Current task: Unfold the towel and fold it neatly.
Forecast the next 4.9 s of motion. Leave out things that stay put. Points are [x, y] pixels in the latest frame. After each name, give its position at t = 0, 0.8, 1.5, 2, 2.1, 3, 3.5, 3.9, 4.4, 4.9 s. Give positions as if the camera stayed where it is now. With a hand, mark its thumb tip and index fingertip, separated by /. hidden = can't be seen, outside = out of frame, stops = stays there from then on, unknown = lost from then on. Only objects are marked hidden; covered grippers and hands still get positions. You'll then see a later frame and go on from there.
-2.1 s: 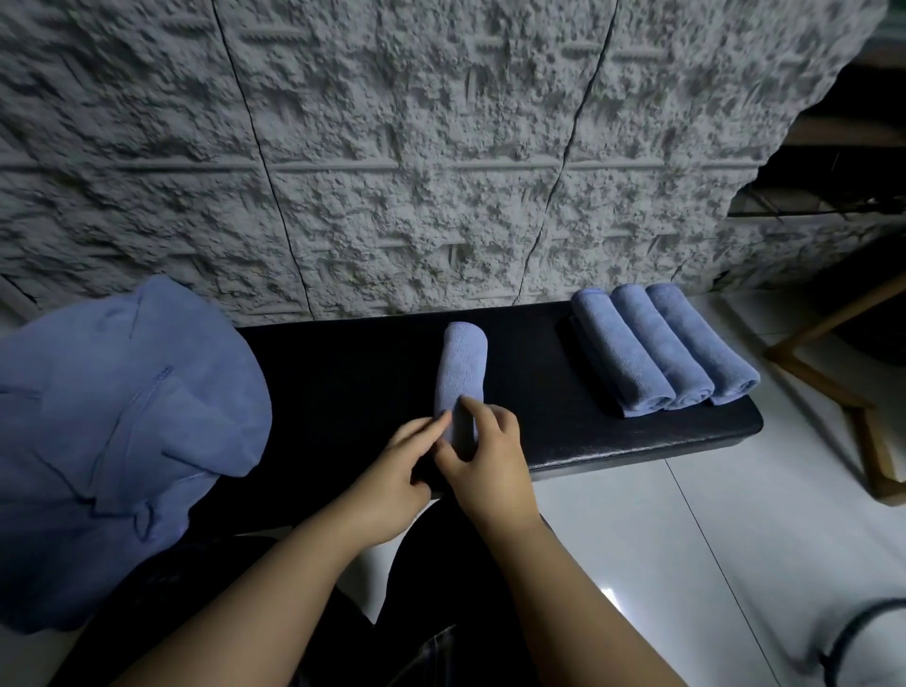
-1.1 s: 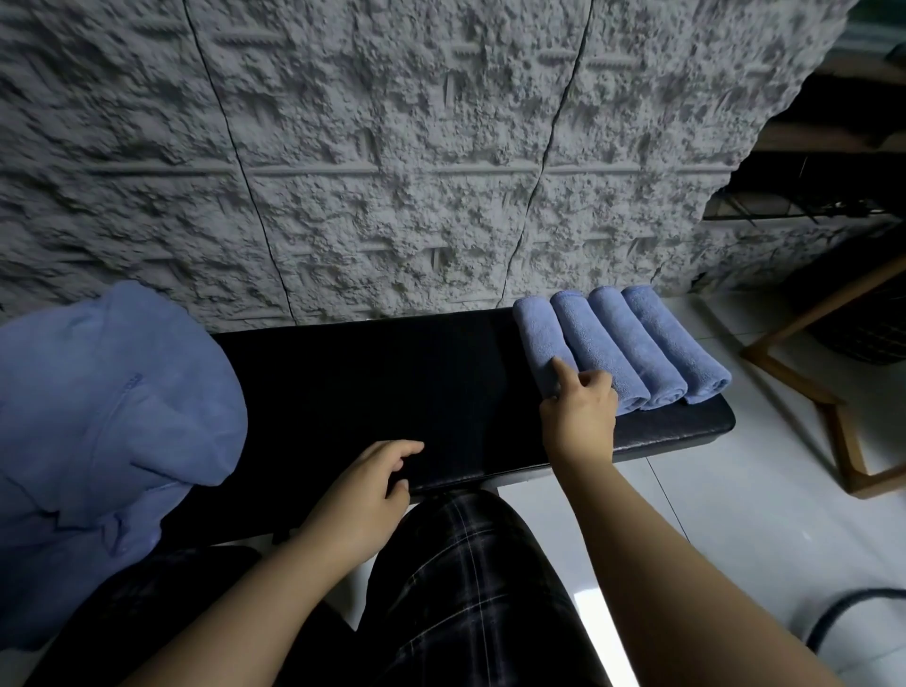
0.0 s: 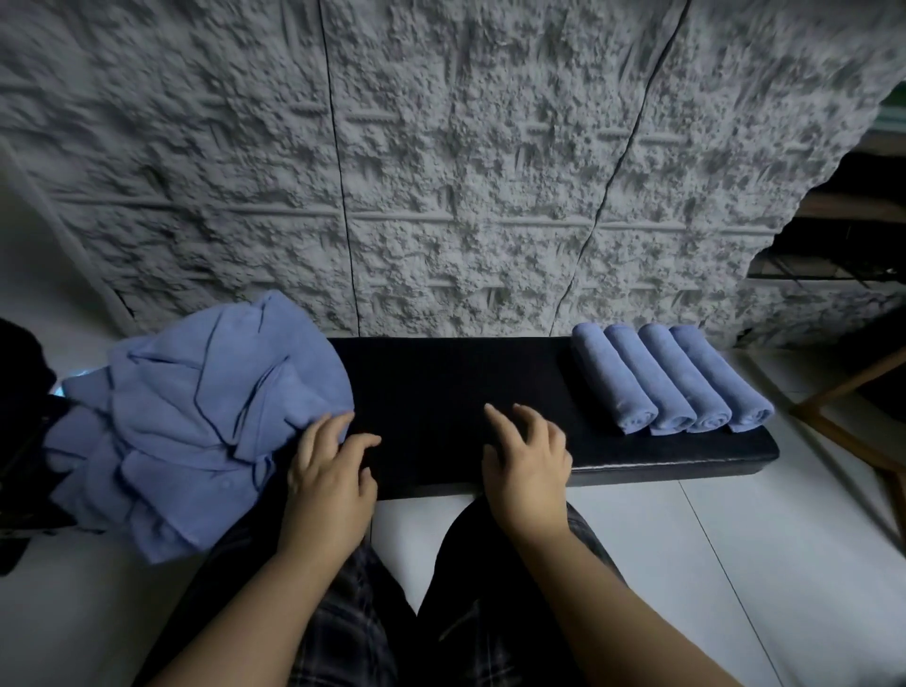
blue microfiber towel: [283, 368] [310, 368] [366, 418] [405, 436] [406, 446] [398, 456] [393, 462] [387, 450] [402, 463] [389, 488]
left hand: [359, 483]/[373, 451] [362, 475]/[384, 438] [373, 503]/[390, 481] [323, 411]/[316, 428] [344, 424]/[337, 437] [353, 459]/[356, 448] [334, 450]/[317, 428] [453, 538]/[441, 501] [406, 496]/[416, 497] [317, 422]/[321, 427]
right hand: [486, 455]/[487, 410] [465, 488]/[452, 445] [452, 498]/[461, 500] [523, 461]/[529, 480] [516, 461]/[525, 481] [460, 492]/[481, 501] [481, 473]/[490, 482] [449, 502]/[458, 499] [431, 508]/[439, 506] [481, 486]/[485, 484]

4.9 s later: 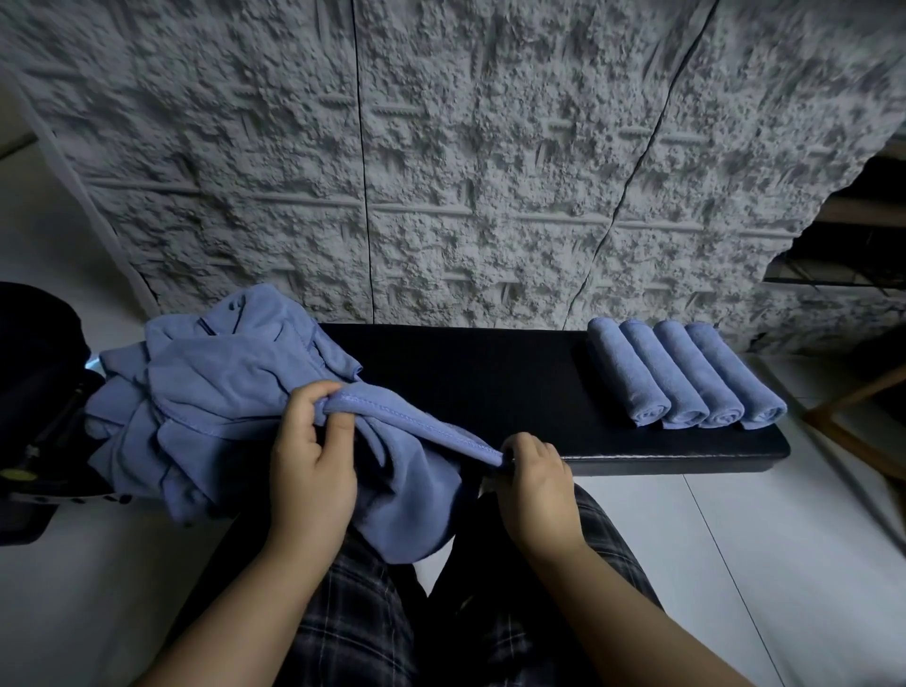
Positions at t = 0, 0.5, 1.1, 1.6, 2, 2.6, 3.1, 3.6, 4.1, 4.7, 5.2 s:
blue microfiber towel: [408, 467] [409, 479] [443, 471] [423, 531] [435, 544] [463, 491] [478, 448] [451, 419] [464, 396] [429, 379] [445, 392]
left hand: [350, 393]/[355, 396] [391, 405]/[369, 387] [432, 410]/[469, 377] [464, 413]/[447, 391] [461, 424]/[448, 418] [458, 402]/[457, 398] [411, 354]/[417, 354] [350, 383]/[309, 356] [261, 234]/[221, 221] [171, 203]/[142, 214] [169, 202]/[154, 200]
right hand: [498, 467]/[502, 464] [456, 440]/[461, 459] [481, 380]/[444, 386] [463, 407]/[416, 404] [472, 422]/[412, 411] [529, 358]/[491, 361] [608, 315]/[589, 326] [679, 249]/[653, 256] [703, 236]/[704, 258] [700, 258]/[676, 259] [731, 250]/[729, 267]

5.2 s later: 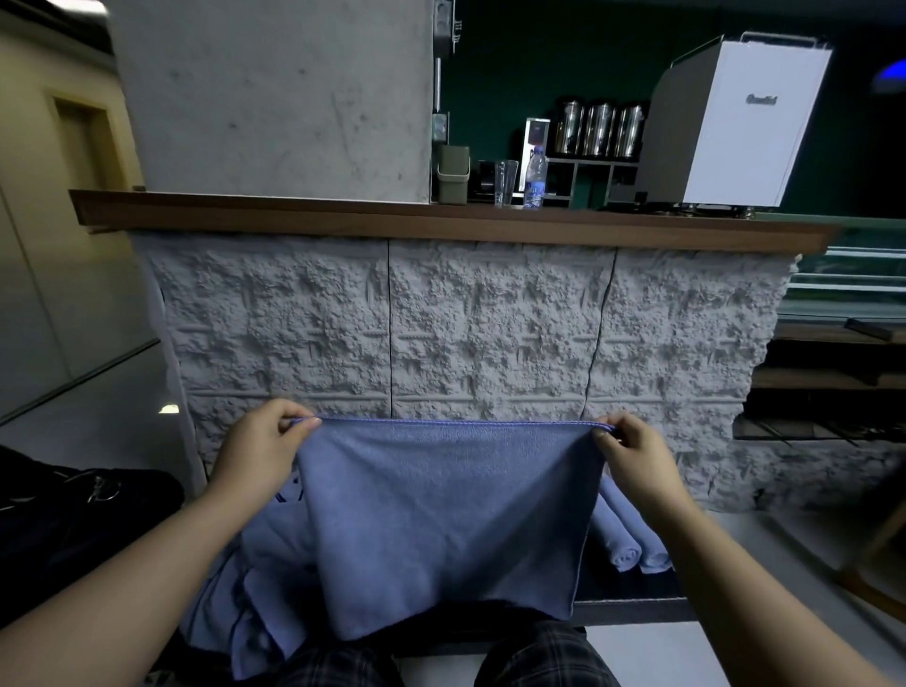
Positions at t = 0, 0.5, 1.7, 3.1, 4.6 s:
blue microfiber towel: [447, 517] [446, 522] [451, 549] [445, 608] [451, 554]
left hand: [313, 421]/[312, 422] [300, 425]/[303, 429] [366, 431]/[373, 420] [464, 481]/[449, 462] [398, 476]/[405, 432]
right hand: [597, 428]/[594, 437] [591, 441]/[586, 453] [562, 429]/[577, 453] [455, 460]/[453, 490] [528, 448]/[532, 464]

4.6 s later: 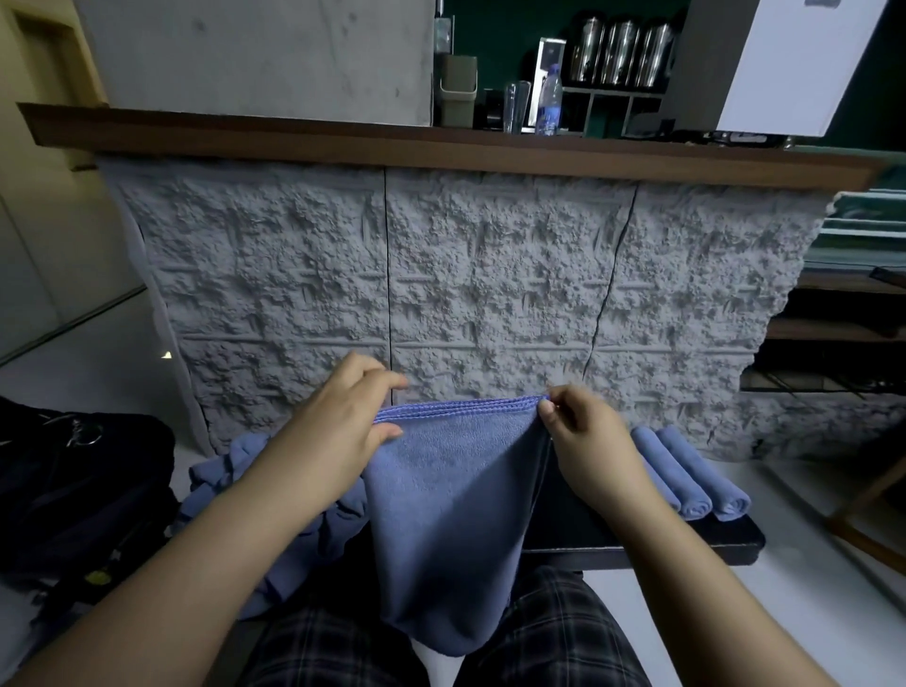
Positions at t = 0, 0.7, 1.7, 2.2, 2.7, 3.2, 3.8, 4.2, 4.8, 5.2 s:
blue microfiber towel: [453, 510] [452, 497] [448, 477] [449, 483] [450, 488] [451, 482] [448, 470] [447, 474] [451, 487] [453, 487]
left hand: [395, 427]/[402, 379] [423, 428]/[408, 432] [439, 527]/[432, 507] [405, 544]/[410, 534] [410, 535]/[398, 533] [425, 533]/[425, 518] [420, 518]/[432, 500] [415, 524]/[423, 507] [400, 540]/[401, 549] [404, 547]/[394, 548]
right hand: [539, 398]/[543, 416] [526, 422]/[524, 445] [456, 501]/[464, 489] [501, 542]/[492, 531] [495, 539]/[500, 536] [473, 549]/[471, 534] [445, 533]/[454, 510] [491, 541]/[481, 519] [497, 539]/[499, 542] [497, 531]/[505, 541]

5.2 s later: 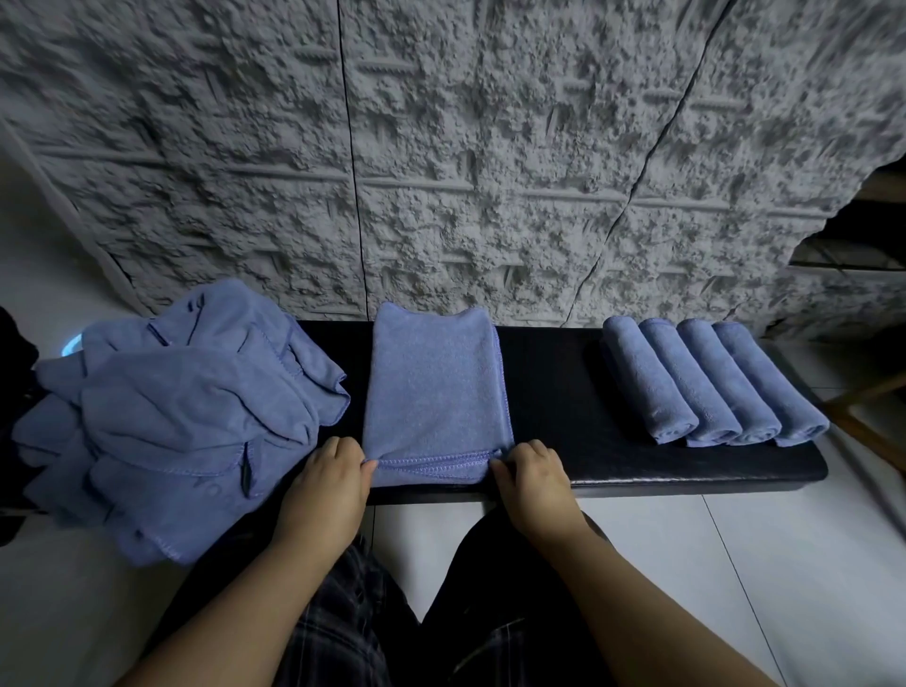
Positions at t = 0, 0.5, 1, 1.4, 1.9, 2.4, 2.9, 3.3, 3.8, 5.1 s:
blue microfiber towel: [437, 397] [437, 396] [436, 394] [435, 390] [439, 408] [439, 408] [441, 407] [440, 401] [440, 416] [440, 412]
left hand: [369, 473]/[352, 482] [376, 498]/[388, 479] [368, 491]/[384, 464] [375, 462]/[383, 455] [374, 465]/[377, 465] [360, 483]/[389, 473] [385, 502]/[390, 469] [375, 454]/[380, 441] [371, 454]/[370, 450] [379, 465]/[383, 436]
right hand: [495, 455]/[505, 464] [501, 487]/[485, 475] [500, 499]/[484, 463] [500, 484]/[486, 463] [515, 459]/[507, 460] [516, 488]/[496, 466] [496, 477]/[490, 461] [496, 454]/[489, 442] [498, 447]/[501, 457] [499, 464]/[488, 440]

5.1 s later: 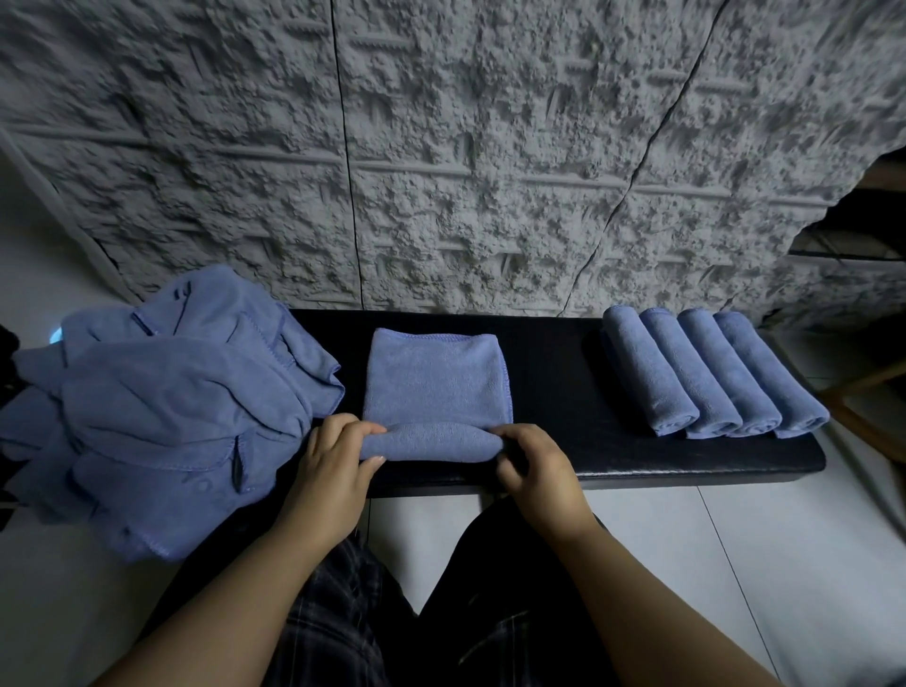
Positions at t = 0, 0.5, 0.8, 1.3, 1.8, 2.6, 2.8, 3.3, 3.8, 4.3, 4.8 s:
blue microfiber towel: [437, 404] [434, 425] [434, 425] [433, 421] [434, 418] [431, 440] [433, 438] [431, 432] [433, 439] [438, 437] [439, 426]
left hand: [374, 458]/[379, 429] [376, 447]/[364, 453] [373, 445]/[350, 446] [389, 467]/[390, 445] [379, 455]/[388, 424] [381, 440]/[374, 440] [373, 436]/[379, 443] [394, 466]/[396, 427] [387, 453]/[392, 416] [386, 450]/[430, 415] [422, 450]/[437, 416]
right hand: [498, 457]/[486, 433] [497, 451]/[495, 462] [505, 448]/[504, 445] [479, 470]/[486, 440] [488, 451]/[484, 426] [494, 444]/[490, 436] [497, 442]/[492, 440] [476, 466]/[482, 426] [487, 445]/[485, 422] [488, 406]/[490, 423] [443, 433]/[451, 409]

